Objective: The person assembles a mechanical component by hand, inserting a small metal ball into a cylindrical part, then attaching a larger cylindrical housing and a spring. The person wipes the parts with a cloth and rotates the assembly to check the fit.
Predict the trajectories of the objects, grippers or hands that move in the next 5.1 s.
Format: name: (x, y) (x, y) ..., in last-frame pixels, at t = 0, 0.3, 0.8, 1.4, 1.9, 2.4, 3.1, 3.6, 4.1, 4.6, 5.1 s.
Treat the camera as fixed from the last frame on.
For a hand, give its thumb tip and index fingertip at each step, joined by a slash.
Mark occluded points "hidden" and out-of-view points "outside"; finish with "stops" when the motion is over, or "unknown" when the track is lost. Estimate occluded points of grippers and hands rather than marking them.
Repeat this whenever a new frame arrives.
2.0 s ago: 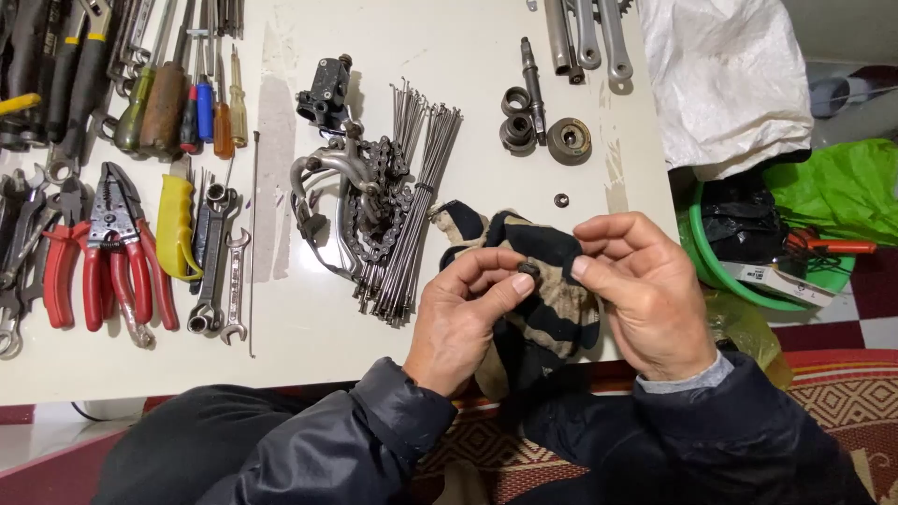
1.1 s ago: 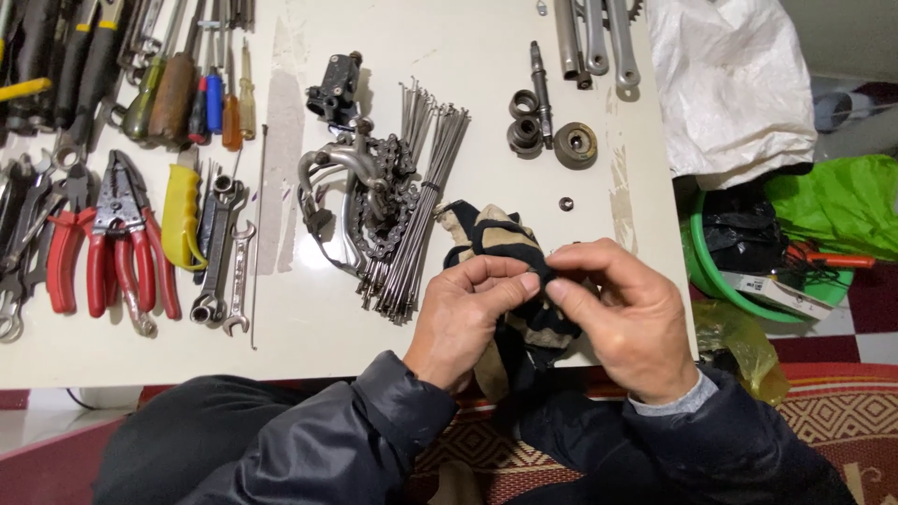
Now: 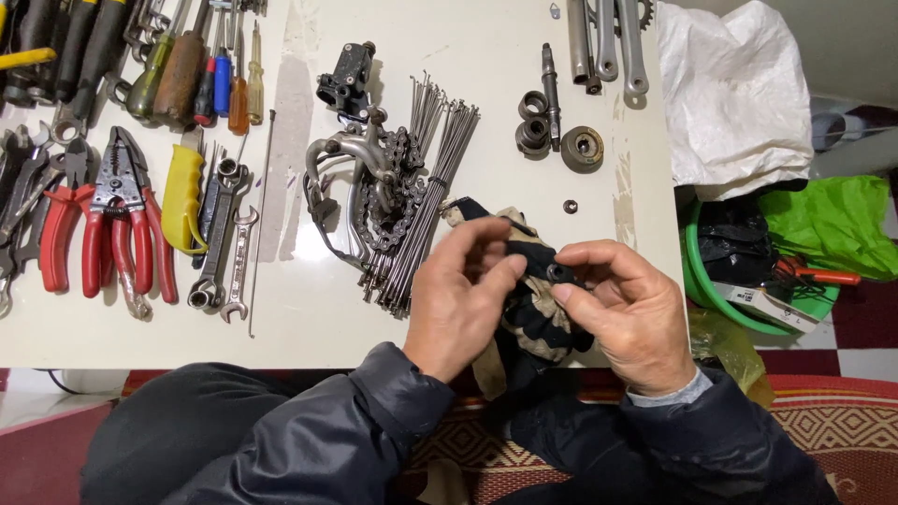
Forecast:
black and beige striped cloth: (530, 297) (533, 300) (535, 311) (515, 307) (529, 314) (546, 320) (537, 321) (546, 322) (517, 299) (524, 301) (524, 300)
small dark metal nut: (557, 272) (560, 269) (555, 266) hidden hidden hidden hidden hidden hidden (561, 257) (593, 203)
left hand: (521, 262)/(506, 228) (529, 275)/(523, 258) (551, 278)/(550, 256) (536, 266)/(541, 269) (532, 265)/(539, 281) (544, 275)/(547, 289) (541, 264)/(540, 276) (543, 268)/(540, 278) (525, 265)/(525, 282) (519, 258)/(528, 275) (500, 258)/(509, 273)
right hand: (558, 289)/(563, 256) (564, 288)/(570, 257) (558, 289)/(564, 262) (543, 317)/(564, 252) (554, 298)/(557, 284) (569, 274)/(569, 281) (550, 292)/(546, 264) (563, 275)/(559, 269) (536, 294)/(530, 263) (561, 261)/(561, 242) (591, 211)/(597, 195)

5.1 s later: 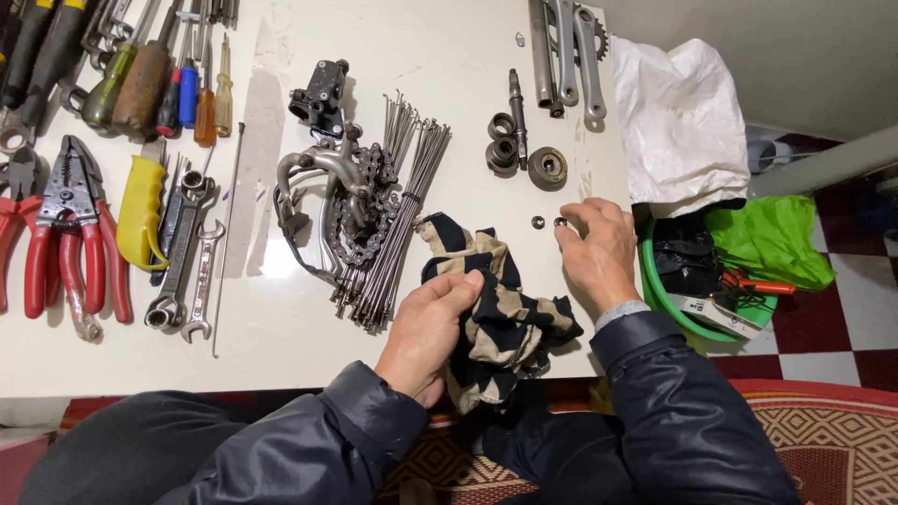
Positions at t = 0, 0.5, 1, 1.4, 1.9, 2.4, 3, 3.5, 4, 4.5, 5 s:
black and beige striped cloth: (498, 316) (501, 314) (500, 313) (492, 315) (490, 321) (498, 318) (500, 323) (507, 327) (512, 327) (509, 330) (505, 334)
small dark metal nut: (537, 222) (540, 224) (572, 207) (510, 290) (511, 299) (509, 287) hidden hidden (533, 304) (534, 307) hidden
left hand: (474, 275)/(483, 289) (492, 279)/(499, 296) (482, 276)/(490, 287) (480, 267)/(491, 270) (502, 293)/(503, 278) (496, 290)/(496, 273) (511, 295)/(505, 284) (524, 300)/(515, 290) (523, 298)/(513, 285) (520, 301)/(511, 288) (516, 298)/(509, 288)
right hand: (558, 229)/(563, 214) (544, 231)/(547, 225) (574, 222)/(576, 205) (521, 299)/(523, 279) (515, 301)/(512, 287) (542, 327)/(536, 307) (528, 311)/(533, 293) (546, 311)/(541, 286) (565, 302)/(558, 285) (548, 304)/(540, 291) (530, 319)/(535, 291)

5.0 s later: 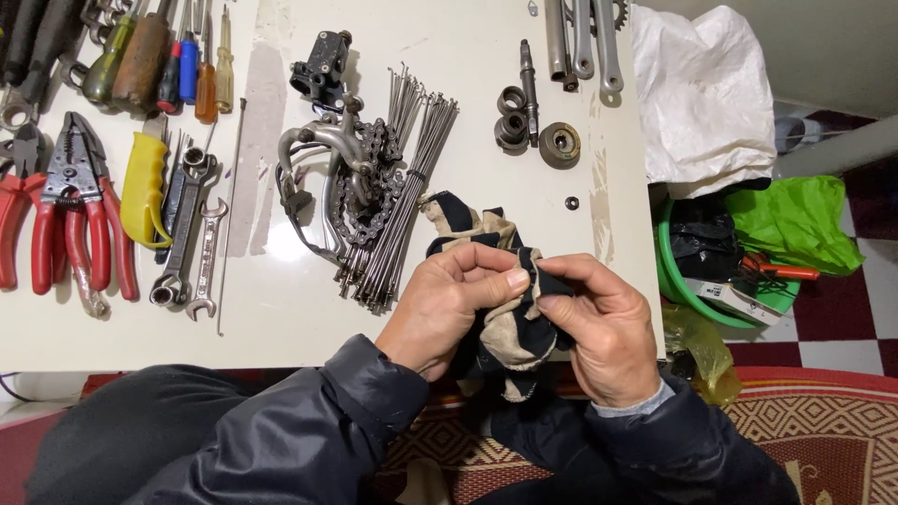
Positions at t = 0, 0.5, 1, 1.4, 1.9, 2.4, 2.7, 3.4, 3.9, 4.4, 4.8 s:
small dark metal nut: hidden hidden hidden hidden hidden hidden hidden hidden hidden (519, 275) (541, 288)
left hand: (523, 274)/(517, 265) (529, 289)/(522, 275) (520, 274)/(513, 265) (525, 278)/(517, 267) (517, 273)/(519, 265) (529, 284)/(526, 267) (524, 292)/(528, 269) (524, 289)/(520, 267) (522, 291)/(514, 269) (508, 274)/(499, 257) (525, 284)/(519, 271)
right hand: (538, 296)/(543, 268) (550, 302)/(555, 276) (534, 290)/(539, 261) (546, 283)/(549, 271) (530, 292)/(532, 266) (539, 287)/(539, 271) (543, 291)/(540, 275) (545, 286)/(544, 266) (552, 279)/(539, 269) (560, 293)/(556, 252) (533, 298)/(532, 274)

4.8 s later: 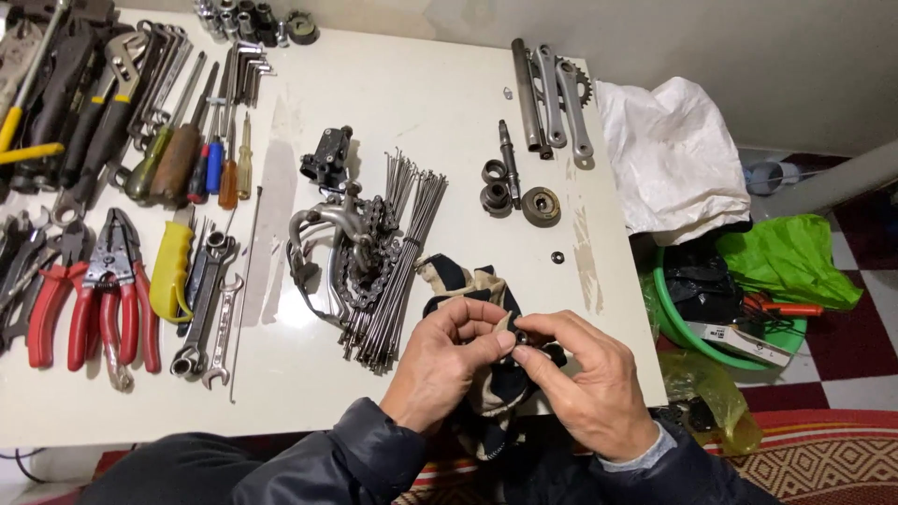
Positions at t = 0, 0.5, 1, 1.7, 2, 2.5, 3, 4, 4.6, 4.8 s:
black and beige striped cloth: (488, 358) (498, 338) (496, 352) (480, 312) stops
small dark metal nut: (519, 338) (563, 317) (733, 273) (569, 299) (546, 298) stops
left hand: (510, 335)/(505, 323) (510, 329)/(505, 319) (512, 275)/(500, 266) (497, 259)/(485, 241) (519, 285)/(504, 269) (547, 335)/(535, 317) (529, 349)/(515, 333) (527, 364)/(509, 346) (516, 361)/(504, 355) (515, 359)/(504, 355)
right hand: (517, 348)/(514, 326) (568, 333)/(564, 308) (762, 288)/(746, 263) (574, 313)/(571, 298) (551, 311)/(549, 292) (538, 220)/(569, 181) (530, 212)/(556, 173) (486, 171)/(486, 146) (479, 156)/(488, 142) (469, 197)/(490, 172)

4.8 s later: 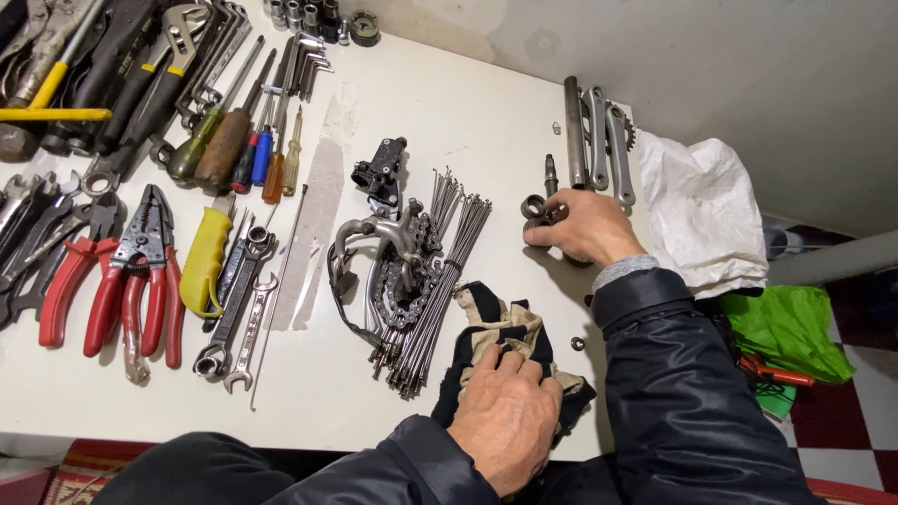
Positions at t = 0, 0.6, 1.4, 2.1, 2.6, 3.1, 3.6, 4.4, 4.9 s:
threaded ball bearing cup: (539, 229) (546, 270) (542, 281) (541, 281) (570, 262) (660, 297) (669, 318) (784, 331) (774, 338)
left hand: (555, 410)/(540, 402) (553, 422)/(540, 408) (552, 434)/(542, 403) (546, 429)/(537, 408) (554, 424)/(546, 406) (554, 429)/(540, 411) (576, 415)/(554, 397) (601, 264)/(587, 267) (570, 187)/(535, 191)
right hand: (525, 236)/(545, 211) (538, 280)/(544, 263) (520, 245)/(544, 218) (532, 301)/(539, 265) (581, 272)/(566, 248) (693, 324)/(650, 282) (672, 338)/(692, 304) (857, 354)/(796, 329) (846, 357)/(785, 334)

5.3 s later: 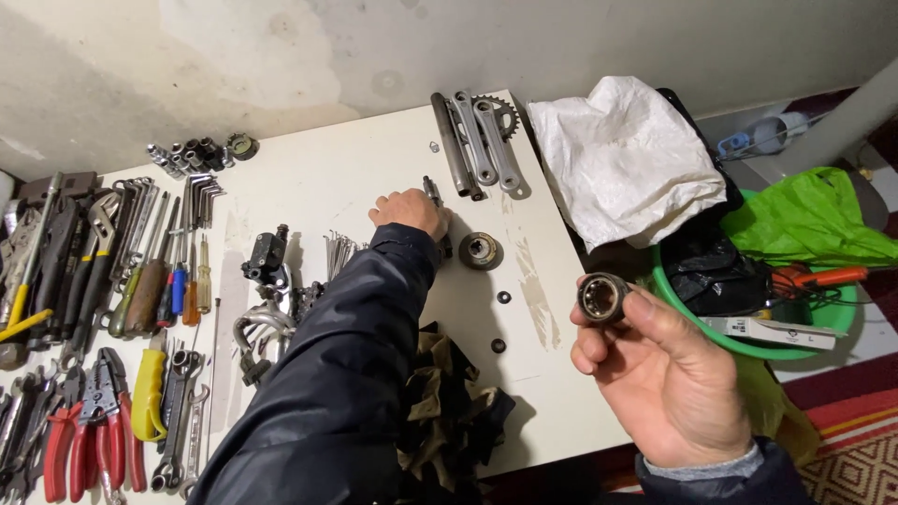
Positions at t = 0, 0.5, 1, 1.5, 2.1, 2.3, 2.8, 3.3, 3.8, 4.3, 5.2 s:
threaded ball bearing cup: (602, 297) (597, 294) (557, 298) (490, 349) (446, 417) (447, 415) (427, 426) (372, 387) (347, 380) (353, 376) (364, 371)
dark steel axle spindle: (438, 213) (450, 202) (403, 324) (408, 443) (418, 442) (416, 443) (417, 433) (368, 384) (341, 375) (347, 371) (360, 363)
wide flanged bearing cup: (428, 259) (428, 259) (428, 259) (428, 259) (428, 259) (428, 259) (428, 259) (428, 259) (428, 259) (423, 260) (396, 319)
left hand: (447, 208)/(418, 210) (458, 181)/(444, 195) (396, 333)/(408, 341) (398, 476)/(390, 480) (404, 475)/(397, 480) (399, 470)/(404, 470) (403, 453)/(420, 445) (350, 419)/(369, 411) (326, 411)/(335, 411) (327, 408)/(339, 398) (333, 402)/(344, 390)
right hand: (638, 302)/(594, 293) (634, 300)/(593, 294) (576, 324)/(549, 301) (499, 376)/(473, 333) (443, 451)/(430, 402) (446, 447)/(433, 399) (421, 472)/(407, 395) (436, 309)/(449, 284) (401, 284)/(417, 252) (399, 285)/(414, 262) (367, 351)/(351, 309)

